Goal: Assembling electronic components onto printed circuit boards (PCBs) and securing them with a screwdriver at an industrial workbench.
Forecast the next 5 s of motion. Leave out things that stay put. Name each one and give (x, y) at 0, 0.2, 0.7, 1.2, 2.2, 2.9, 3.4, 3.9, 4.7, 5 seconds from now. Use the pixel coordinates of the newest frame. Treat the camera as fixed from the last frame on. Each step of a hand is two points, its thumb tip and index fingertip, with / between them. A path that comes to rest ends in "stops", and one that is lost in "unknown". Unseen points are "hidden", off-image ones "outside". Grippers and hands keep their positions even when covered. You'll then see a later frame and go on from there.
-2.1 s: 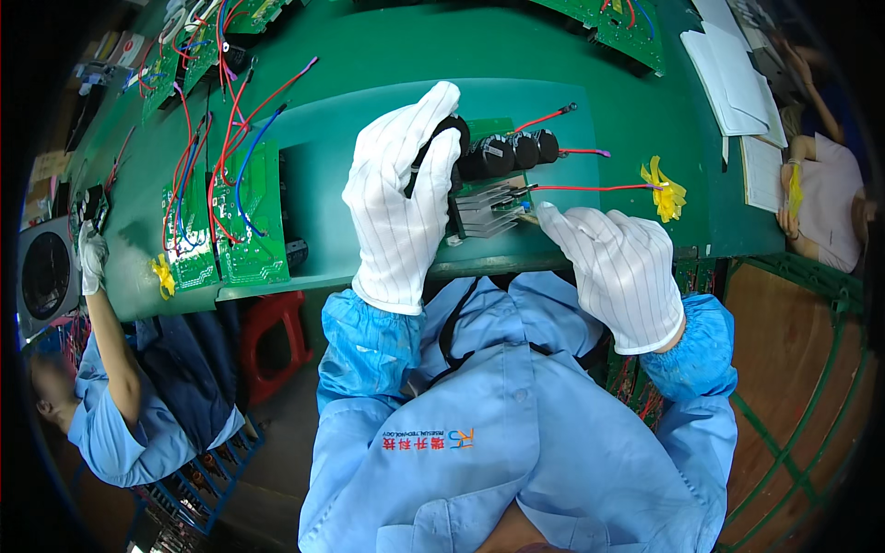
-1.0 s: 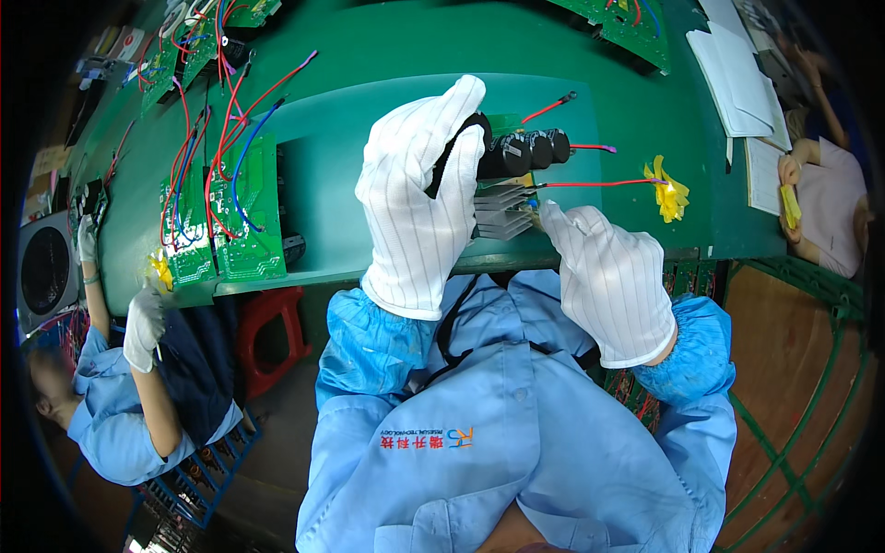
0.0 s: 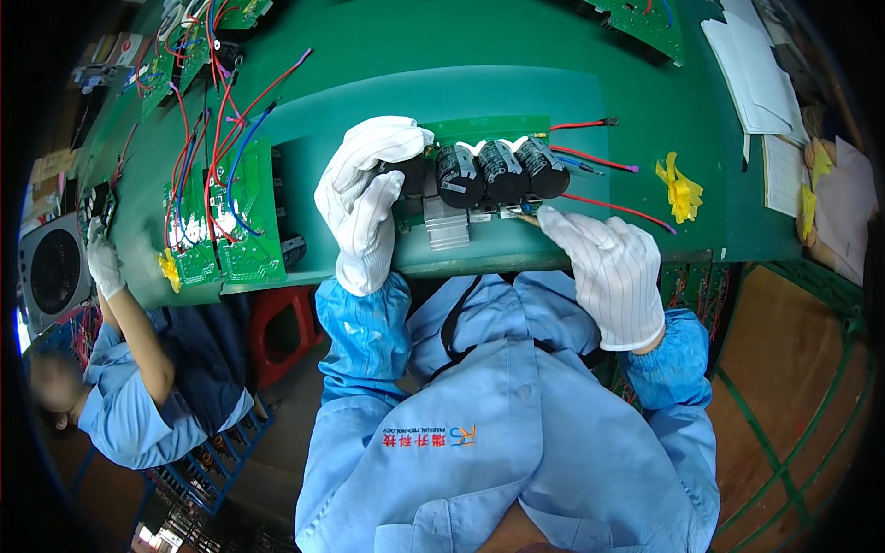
tape-wrapped blade tool: (534, 221) (544, 217) (540, 225) (529, 229) (523, 230) (515, 238) (532, 241) (541, 242) (551, 233) (568, 234)
left hand: (397, 188)/(415, 144) (397, 180)/(412, 137) (404, 202)/(420, 154) (409, 197)/(426, 154) (389, 165)/(401, 121) (361, 161)/(371, 116) (400, 141)/(405, 105) (399, 137)/(399, 104) (459, 138)/(441, 95) (422, 129)/(415, 100)
right hand: (580, 249)/(551, 214) (589, 244)/(561, 209) (588, 262)/(559, 216) (578, 265)/(549, 221) (557, 272)/(536, 222) (539, 279)/(534, 233) (561, 281)/(549, 238) (569, 274)/(556, 237) (583, 276)/(566, 229) (585, 255)/(580, 211)

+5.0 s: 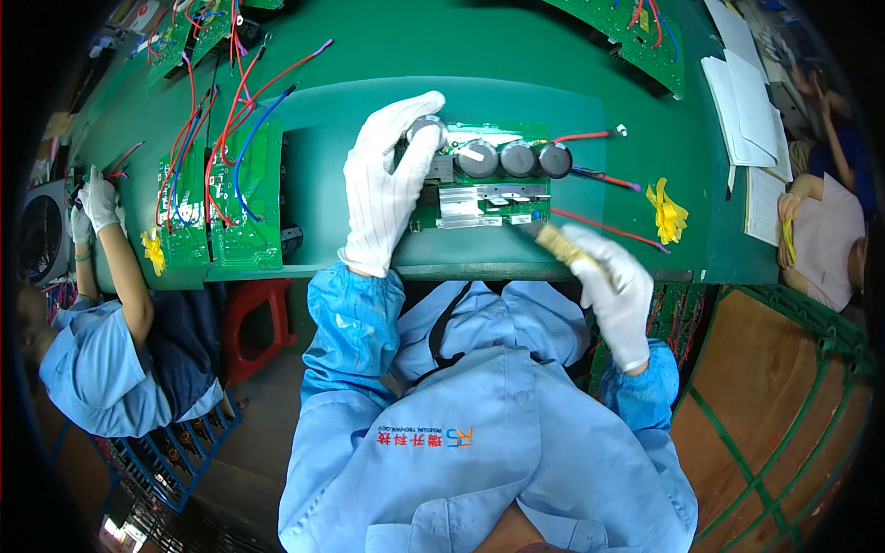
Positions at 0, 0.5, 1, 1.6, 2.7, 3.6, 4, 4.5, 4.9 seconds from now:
green circuit board with large black capacitors: (483, 176) (484, 165) (496, 156) (497, 127) (759, 153) (688, 191) (654, 179) (600, 184) (479, 181)
tape-wrapped blade tool: (561, 246) (585, 136) (616, 151) (625, 75) hidden (776, 203) (742, 173) (700, 153) (583, 113)
left hand: (436, 133)/(432, 104) (434, 131)/(398, 100) (448, 196)/(413, 100) (417, 110)/(375, 34) (563, 215)/(579, 156) (522, 288)/(528, 275) (388, 263)/(430, 294) (534, 271)/(540, 250) (379, 156)/(402, 131)
right hand: (577, 267)/(575, 225) (562, 170)/(562, 140) (581, 168)/(588, 133) (584, 120)/(582, 93) (750, 196)/(769, 183) (729, 233)/(737, 213) (708, 228)/(703, 209) (686, 168)/(669, 141) (568, 134)/(549, 114)

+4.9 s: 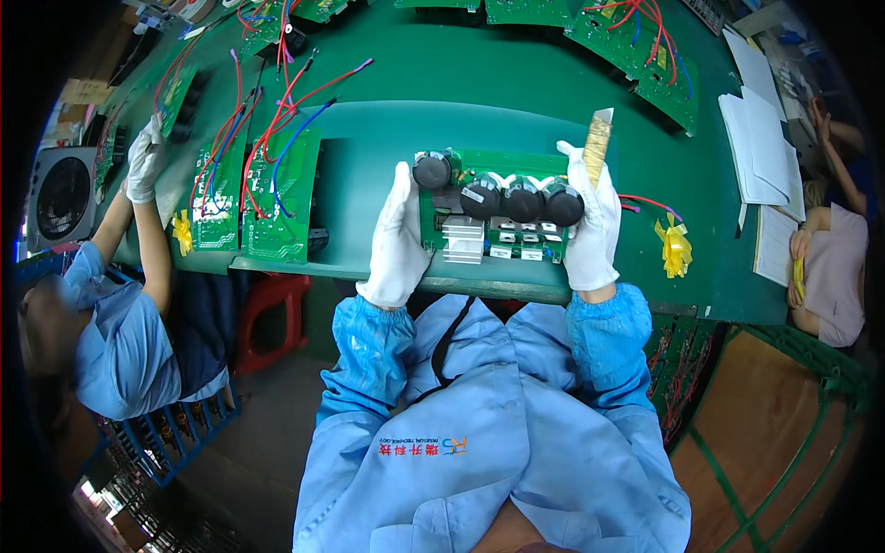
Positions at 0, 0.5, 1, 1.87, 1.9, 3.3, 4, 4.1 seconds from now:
green circuit board with large black capacitors: (495, 206) (494, 207) (492, 207) (493, 205) (493, 205) (490, 187) (493, 160) (495, 163)
tape-wrapped blade tool: (596, 148) (589, 154) (590, 155) (590, 154) (590, 154) (581, 144) (573, 121) (583, 123)
left hand: (406, 174)/(430, 153) (404, 175)/(434, 162) (401, 179)/(434, 162) (401, 175)/(434, 162) (401, 175)/(434, 163) (416, 194)/(429, 176) (425, 152)/(450, 136) (415, 173)/(435, 156)
right hand: (580, 167)/(565, 147) (576, 168)/(563, 157) (574, 171)/(562, 157) (578, 169)/(560, 156) (579, 169)/(560, 156) (564, 172)/(562, 159) (568, 142)/(555, 158) (570, 145)/(564, 149)

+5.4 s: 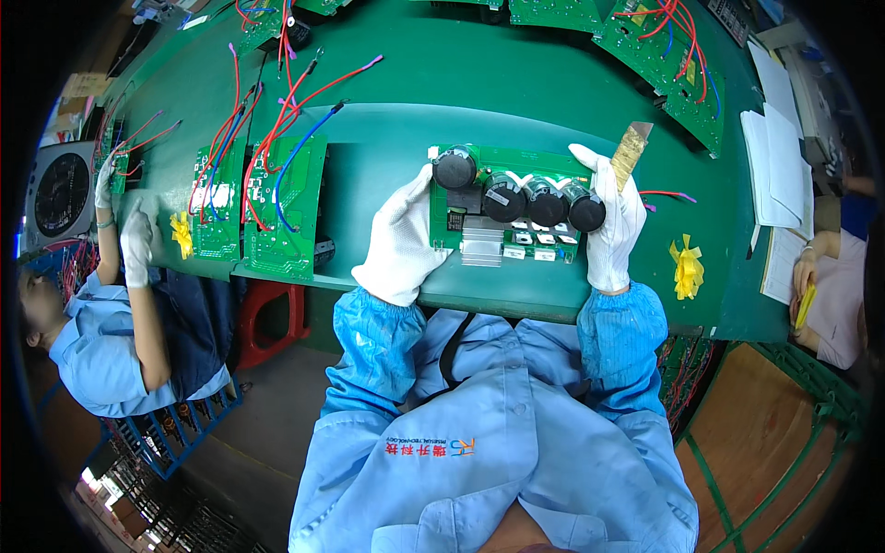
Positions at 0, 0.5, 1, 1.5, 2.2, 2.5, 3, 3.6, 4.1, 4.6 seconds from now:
tape-wrapped blade tool: (628, 156) (629, 158) (635, 162) (635, 164) (626, 153) (630, 151) (627, 150) (619, 144) (606, 145) (603, 142)
left hand: (460, 244)/(433, 171) (457, 248)/(435, 174) (458, 249)/(434, 181) (455, 249)/(436, 184) (408, 170)/(457, 154) (416, 166)/(469, 151) (421, 176)/(461, 154) (409, 180)/(442, 144) (449, 192)/(429, 140) (447, 193)/(413, 139)
right hand: (604, 177)/(588, 153) (603, 176)/(587, 154) (612, 181)/(590, 158) (615, 176)/(587, 159) (600, 169)/(580, 154) (608, 164)/(584, 151) (603, 168)/(583, 151) (599, 164)/(574, 149) (595, 160)/(565, 145) (586, 170)/(565, 144)

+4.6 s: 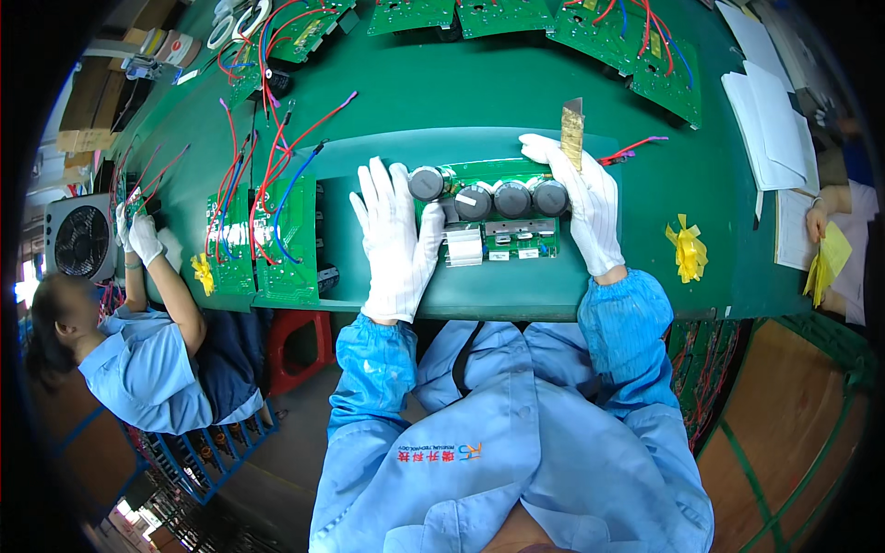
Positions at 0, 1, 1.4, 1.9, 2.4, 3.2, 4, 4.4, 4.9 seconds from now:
green circuit board with large black capacitors: (491, 210) (487, 205) (485, 205) (485, 205) (486, 205) (486, 205) (490, 206) (489, 216) (511, 230)
tape-wrapped blade tool: (571, 135) (582, 141) (583, 140) (583, 140) (585, 140) (584, 139) (593, 154) (580, 158) (608, 189)
left hand: (434, 209)/(396, 164) (409, 239)/(395, 171) (413, 234)/(398, 173) (414, 233)/(400, 174) (412, 235)/(401, 172) (414, 234)/(403, 174) (418, 230)/(416, 185) (413, 234)/(416, 226) (429, 218)/(437, 210)
right hand: (559, 166)/(534, 145) (563, 155)/(537, 141) (562, 157)/(536, 142) (559, 163)/(538, 141) (556, 169)/(538, 140) (555, 173)/(540, 140) (577, 161)/(557, 126) (571, 212)/(562, 173) (590, 224)/(589, 196)

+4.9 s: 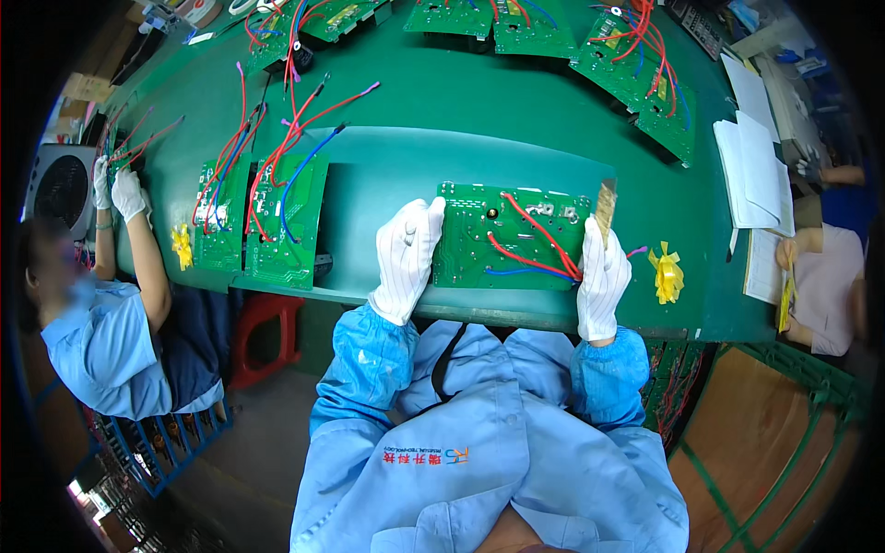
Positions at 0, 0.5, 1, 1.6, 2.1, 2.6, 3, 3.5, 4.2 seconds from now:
tape-wrapped blade tool: (604, 212) (607, 217) (608, 216) (645, 215) (540, 249) (537, 241) (538, 242) (538, 245) (537, 290)
left hand: (436, 216)/(444, 210) (408, 203)/(438, 226) (413, 204)/(441, 216) (444, 215)/(439, 229) (449, 214)/(446, 222) (449, 217)/(446, 221) (448, 216)/(447, 222) (450, 219)/(450, 215) (446, 212)/(447, 209)
right hand: (583, 242)/(587, 216) (591, 249)/(589, 218) (589, 251)/(588, 218) (630, 231)/(635, 205) (562, 268)/(553, 226) (560, 262)/(546, 222) (560, 262)/(548, 227) (561, 264)/(548, 233) (549, 301)/(542, 269)

